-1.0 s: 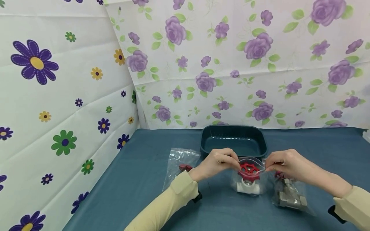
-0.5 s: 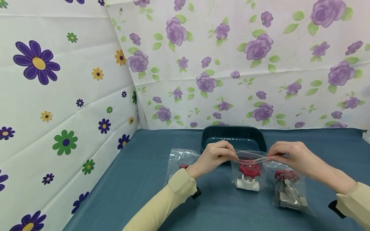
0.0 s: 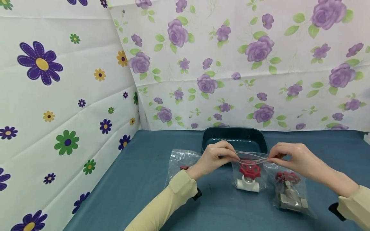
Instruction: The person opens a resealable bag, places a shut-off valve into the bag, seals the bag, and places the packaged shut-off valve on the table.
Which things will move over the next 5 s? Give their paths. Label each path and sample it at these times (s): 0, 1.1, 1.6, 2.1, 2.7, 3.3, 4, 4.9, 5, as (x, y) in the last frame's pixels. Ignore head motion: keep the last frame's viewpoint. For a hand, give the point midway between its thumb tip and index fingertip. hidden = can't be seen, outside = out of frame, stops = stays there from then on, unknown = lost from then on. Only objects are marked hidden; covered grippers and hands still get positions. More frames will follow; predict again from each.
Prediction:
right hand: (264, 160) (268, 163) (269, 163) (265, 160) (243, 159) (242, 161) (242, 161) (245, 159) (247, 159)

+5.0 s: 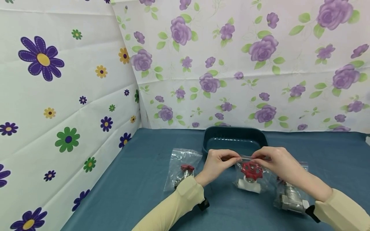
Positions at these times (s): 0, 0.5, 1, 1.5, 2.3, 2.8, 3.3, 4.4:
right hand: (249, 160) (249, 160) (249, 159) (249, 161) (255, 161) (255, 160) (258, 159) (264, 159)

